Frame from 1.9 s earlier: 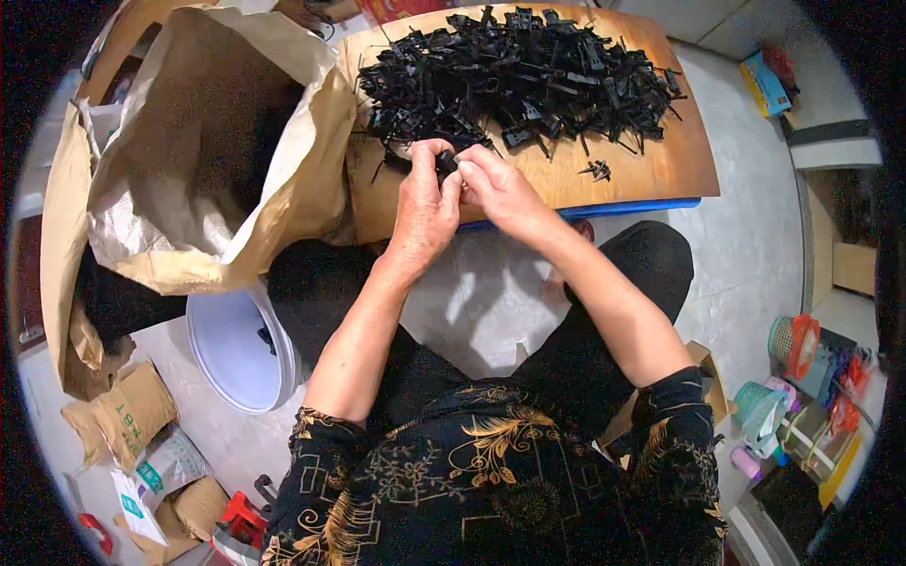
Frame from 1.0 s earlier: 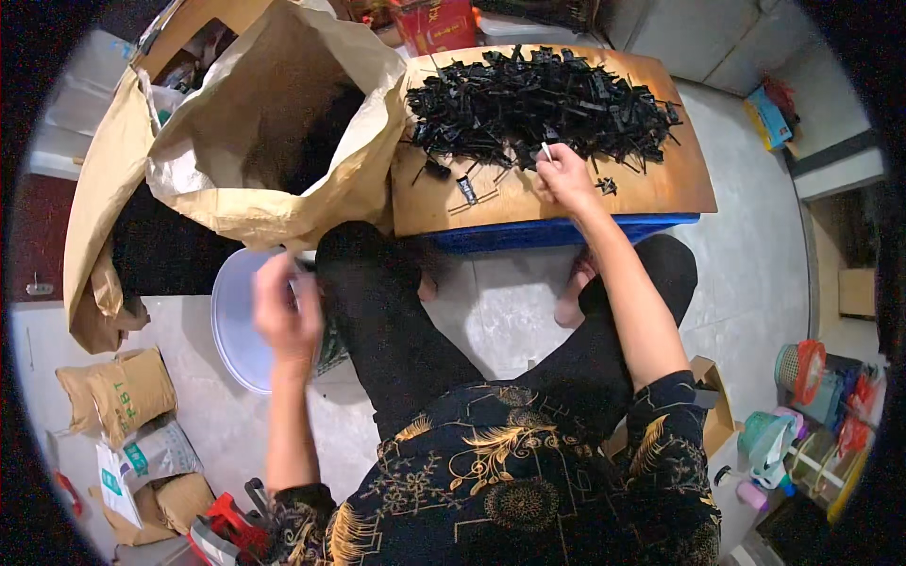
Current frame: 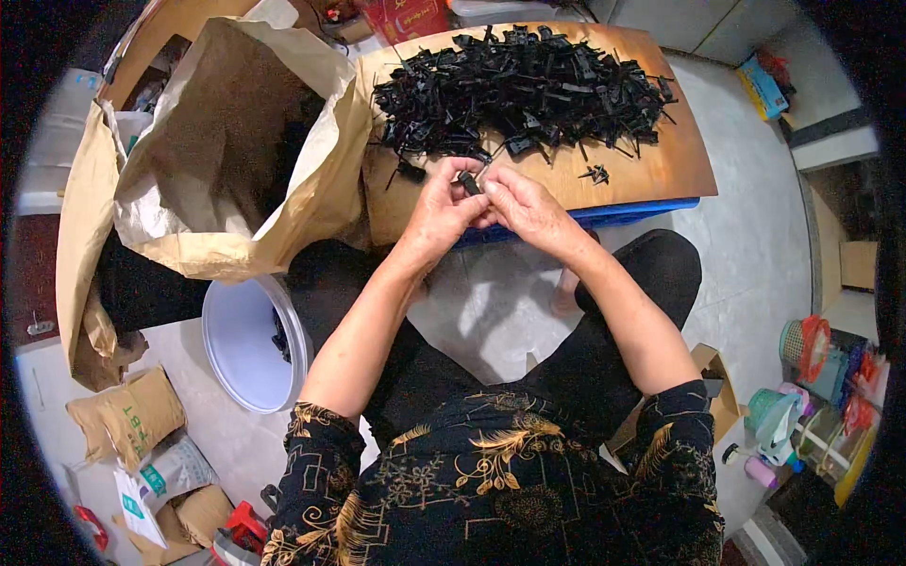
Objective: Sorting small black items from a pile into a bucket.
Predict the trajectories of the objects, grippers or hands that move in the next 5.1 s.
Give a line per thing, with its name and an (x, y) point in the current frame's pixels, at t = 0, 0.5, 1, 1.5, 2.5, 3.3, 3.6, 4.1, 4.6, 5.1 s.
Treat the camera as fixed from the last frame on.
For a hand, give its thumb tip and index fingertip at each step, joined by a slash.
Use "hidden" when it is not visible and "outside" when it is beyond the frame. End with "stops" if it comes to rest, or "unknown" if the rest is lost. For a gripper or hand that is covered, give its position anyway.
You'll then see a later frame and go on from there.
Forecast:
small metal blade tool: (481, 178) (477, 185) (482, 158) (511, 167) (484, 171) (465, 168) (472, 169) (481, 171) (491, 173) (489, 178)
small black plastic piece: (469, 183) (468, 187) (454, 155) (485, 188) (479, 165) (464, 163) (404, 136) (397, 188) (439, 215) hidden
small black plastic piece: (443, 191) (443, 191) (443, 191) (443, 191) (443, 191) (443, 191) (443, 191) (452, 180) (460, 175) (465, 176)
left hand: (489, 195)/(481, 168) (487, 201)/(480, 181) (467, 164)/(460, 146) (480, 183)/(492, 156) (476, 179)/(482, 155) (459, 176)/(464, 148) (409, 141)/(400, 118) (380, 147)/(390, 157) (460, 171)/(461, 156) (486, 187)/(474, 165)
right hand: (487, 182)/(480, 191) (483, 190)/(479, 198) (483, 161)/(480, 160) (495, 180)/(487, 174) (491, 173)/(477, 166) (466, 168)/(458, 167) (496, 169)/(494, 155) (476, 186)/(474, 183) (487, 192)/(475, 182) (498, 179)/(494, 178)

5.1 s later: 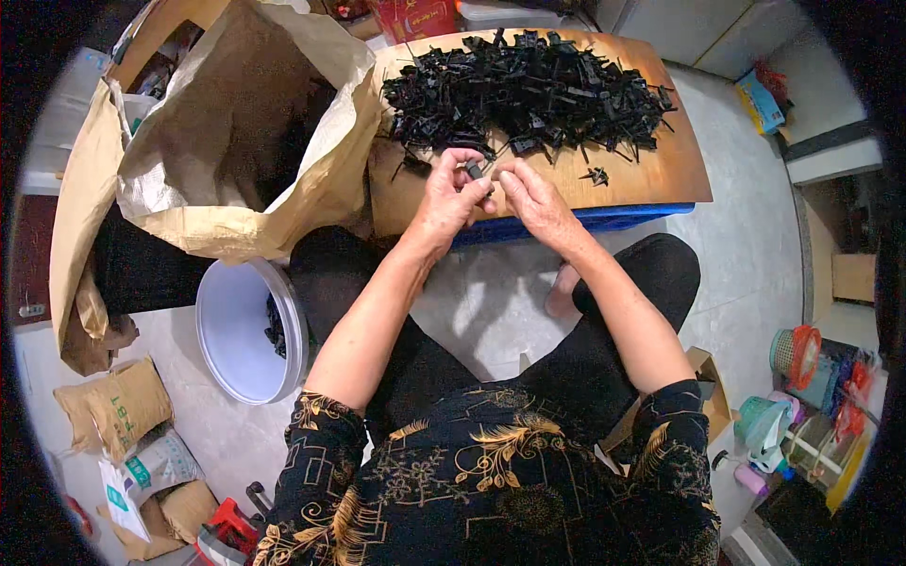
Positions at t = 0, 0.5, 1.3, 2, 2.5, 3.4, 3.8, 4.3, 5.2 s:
small metal blade tool: (494, 174) (491, 179) (499, 156) (522, 173) (506, 172) (480, 171) (475, 161) hidden hidden
small black plastic piece: hidden hidden (454, 190) (473, 224) hidden hidden (395, 230) hidden hidden
small black plastic piece: (473, 170) (481, 180) (465, 152) (500, 196) (494, 173) (476, 166) (404, 217) hidden hidden
small black plastic piece: (416, 166) (416, 166) (416, 166) (416, 166) (416, 166) (416, 166) (416, 166) (410, 170) (491, 185)
left hand: (491, 183)/(480, 161) (494, 197)/(488, 175) (471, 153)/(469, 131) (501, 194)/(513, 172) (495, 186)/(497, 162) (477, 181)/(478, 152) (401, 238)/(404, 198) (244, 323)/(230, 303) (460, 153)/(487, 163)
right hand: (504, 175)/(498, 175) (497, 186)/(494, 192) (499, 161)/(489, 167) (508, 183)/(493, 176) (510, 172)/(492, 179) (486, 168)/(473, 164) (465, 169)/(462, 167) (429, 182)/(430, 168) (509, 195)/(492, 167)

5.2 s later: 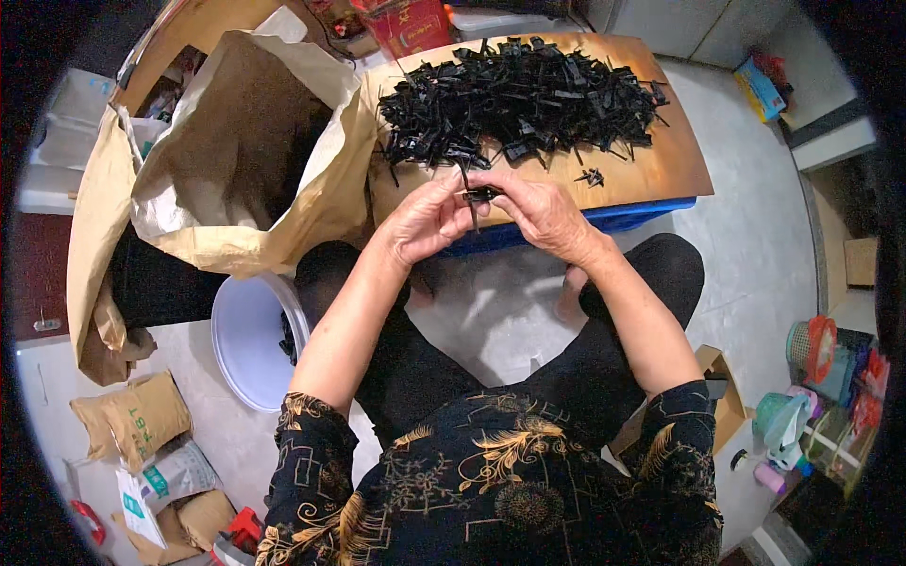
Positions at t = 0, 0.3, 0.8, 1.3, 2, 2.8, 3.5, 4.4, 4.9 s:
small metal blade tool: hidden hidden hidden (489, 183) (492, 156) (518, 168) hidden (476, 172) (493, 155)
small black plastic piece: (480, 194) (482, 206) (465, 173) (477, 174) (462, 155) (504, 199) (471, 167) (469, 163) (437, 151)
left hand: (452, 164)/(478, 173) (462, 184)/(491, 188) (473, 184)/(471, 162) (495, 192)/(486, 172) (466, 155)/(459, 139) (498, 196)/(515, 176) (473, 184)/(474, 158) (471, 179)/(473, 153) (440, 156)/(440, 139)
right hand: (500, 202)/(481, 176) (511, 214)/(482, 187) (505, 184)/(499, 174) (496, 183)/(491, 191) (497, 162)/(494, 165) (507, 184)/(496, 182) (487, 168)/(476, 183) (476, 170)/(469, 172) (529, 169)/(526, 154)

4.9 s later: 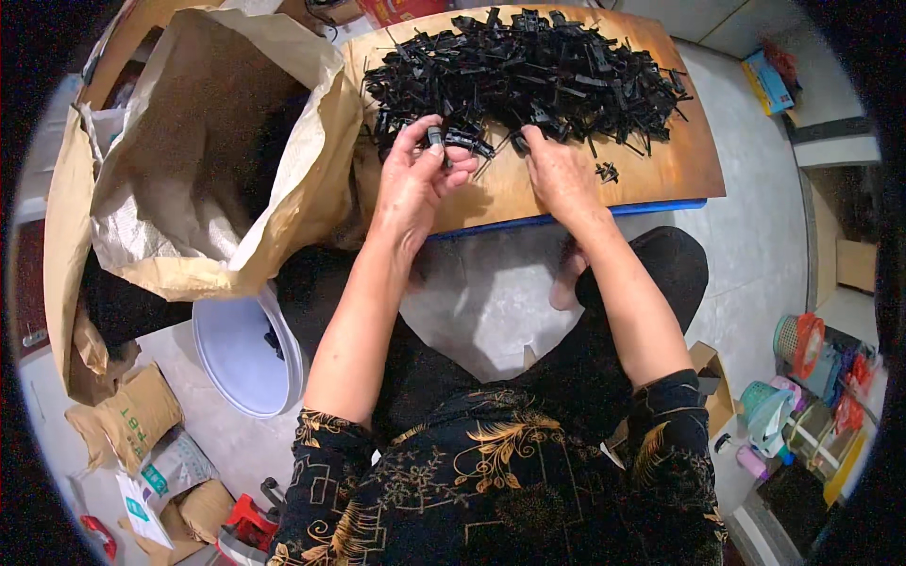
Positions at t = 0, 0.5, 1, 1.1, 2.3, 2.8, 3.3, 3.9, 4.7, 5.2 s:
small metal blade tool: (497, 141) (512, 124) (521, 124) (521, 132) (489, 162) (484, 162) (519, 164) (528, 156) (486, 174) (505, 163)
small black plastic piece: (436, 140) hidden hidden hidden hidden hidden (445, 206) (460, 227) hidden hidden
small black plastic piece: (521, 143) (506, 137) (494, 157) (501, 153) (484, 157) (477, 162) (463, 151) (499, 179) (475, 174) (478, 165)
left hand: (439, 143)/(437, 121) (462, 167)/(462, 165) (503, 180)/(474, 117) (511, 186)/(489, 125) (493, 175)/(490, 145) (478, 170)/(480, 143) (464, 155)/(458, 127) (500, 185)/(502, 154) (491, 188)/(485, 167) (482, 180)/(474, 153)
right hand: (535, 155)/(532, 139) (503, 143)/(510, 129) (500, 135)/(501, 131) (501, 149)/(501, 149) (493, 164)/(483, 151) (484, 159)/(476, 151) (509, 179)/(504, 173) (509, 173)/(509, 177) (493, 179)/(489, 193) (487, 171)/(487, 174)

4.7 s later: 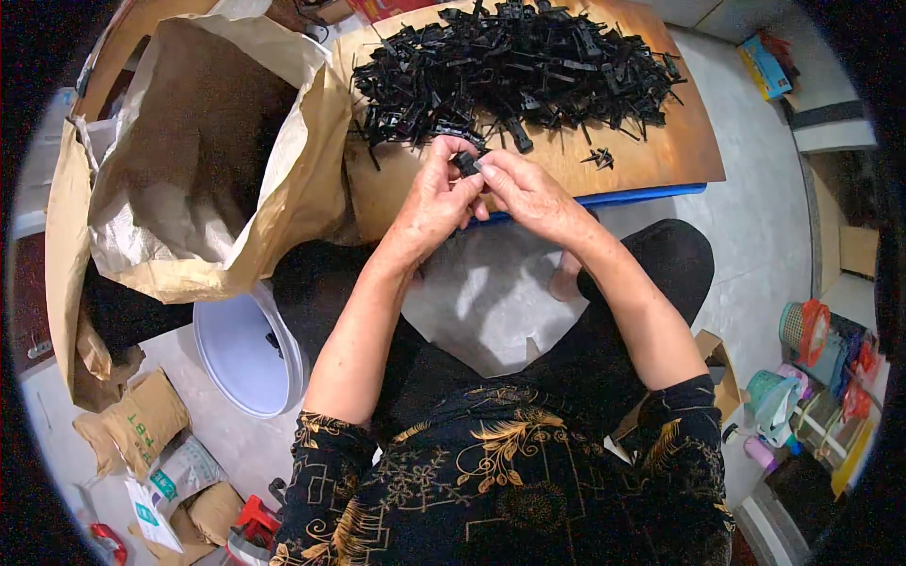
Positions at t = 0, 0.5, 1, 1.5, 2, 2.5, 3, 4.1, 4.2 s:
small metal blade tool: (477, 164) (497, 152) (514, 143) (515, 151) (506, 148) (493, 144) (481, 152) (518, 151) (518, 154)
small black plastic piece: (466, 164) (469, 157) (269, 330) hidden hidden hidden hidden hidden hidden
small black plastic piece: hidden hidden (483, 156) (486, 143) (486, 159) (471, 146) (470, 152) (489, 180) (492, 184)
left hand: (483, 178)/(476, 157) (475, 170)/(465, 143) (280, 321)/(261, 306) (315, 311)/(298, 291) (499, 186)/(489, 124) (491, 155)/(478, 133) (489, 168)/(480, 147) (491, 177)/(509, 152) (492, 181)/(511, 156)
right hand: (485, 169)/(482, 183) (480, 161)/(480, 164) (508, 158)/(528, 156) (513, 162)/(522, 163) (506, 167)/(524, 186) (499, 143)/(493, 162) (488, 157)/(488, 167) (505, 166)/(491, 163) (504, 172)/(488, 169)

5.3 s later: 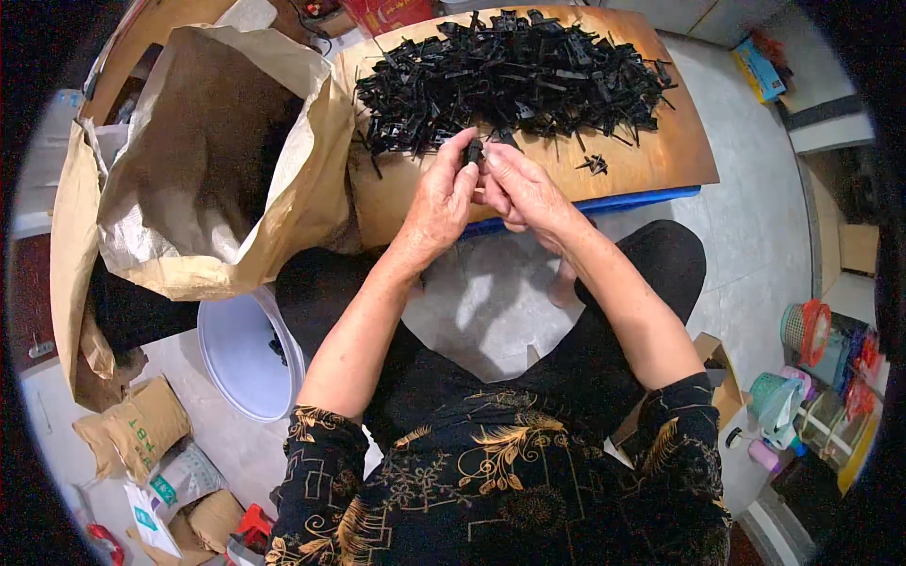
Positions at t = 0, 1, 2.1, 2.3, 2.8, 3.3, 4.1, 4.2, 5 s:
small metal blade tool: hidden hidden hidden hidden hidden (493, 165) (483, 164) (484, 156) (533, 151)
small black plastic piece: (473, 151) (461, 131) (461, 204) (459, 207) (457, 215) hidden hidden hidden (452, 204)
small black plastic piece: (505, 139) hidden (499, 165) (495, 179) (490, 169) (489, 157) (477, 163) (474, 152) (482, 163)
left hand: (471, 166)/(474, 134) (466, 146)/(461, 113) (470, 145)/(487, 169) (471, 155)/(492, 174) (491, 175)/(498, 155) (493, 175)/(491, 147) (481, 174)/(478, 146) (482, 166)/(473, 134) (479, 165)/(482, 142)
right hand: (494, 153)/(472, 159) (475, 132)/(462, 133) (514, 175)/(512, 156) (512, 187)/(496, 164) (514, 174)/(504, 149) (499, 166)/(488, 156) (486, 163)/(477, 161) (486, 156)/(477, 152) (508, 163)/(507, 164)

